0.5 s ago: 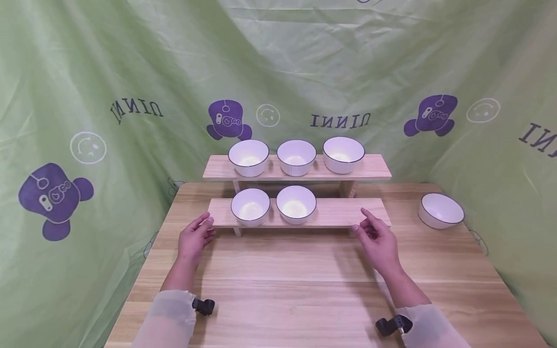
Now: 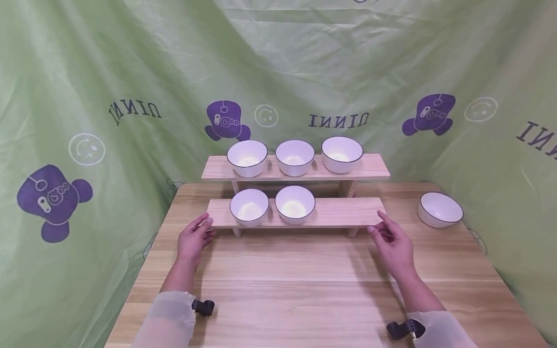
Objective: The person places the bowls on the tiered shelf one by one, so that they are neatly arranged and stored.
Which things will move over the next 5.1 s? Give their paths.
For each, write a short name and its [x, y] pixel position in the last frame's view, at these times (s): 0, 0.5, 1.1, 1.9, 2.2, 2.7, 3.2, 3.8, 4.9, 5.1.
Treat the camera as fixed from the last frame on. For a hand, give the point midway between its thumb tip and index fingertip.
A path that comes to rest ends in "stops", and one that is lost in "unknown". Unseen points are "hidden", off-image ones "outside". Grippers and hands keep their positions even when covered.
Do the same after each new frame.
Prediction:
right hand: [376, 221] [387, 221] [400, 220] [417, 220] [422, 220] [430, 218] [437, 215] [442, 216] [435, 220] [435, 221]

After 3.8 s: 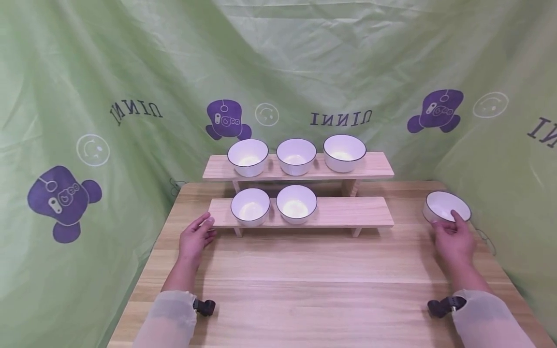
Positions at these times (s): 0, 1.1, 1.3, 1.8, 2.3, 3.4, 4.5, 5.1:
white bowl with dark rim: [446, 209] [447, 209] [446, 209] [446, 213] [442, 211] [423, 206] [387, 207] [365, 204]
right hand: [447, 216] [440, 219] [440, 220] [441, 224] [441, 225] [426, 223] [392, 225] [370, 222]

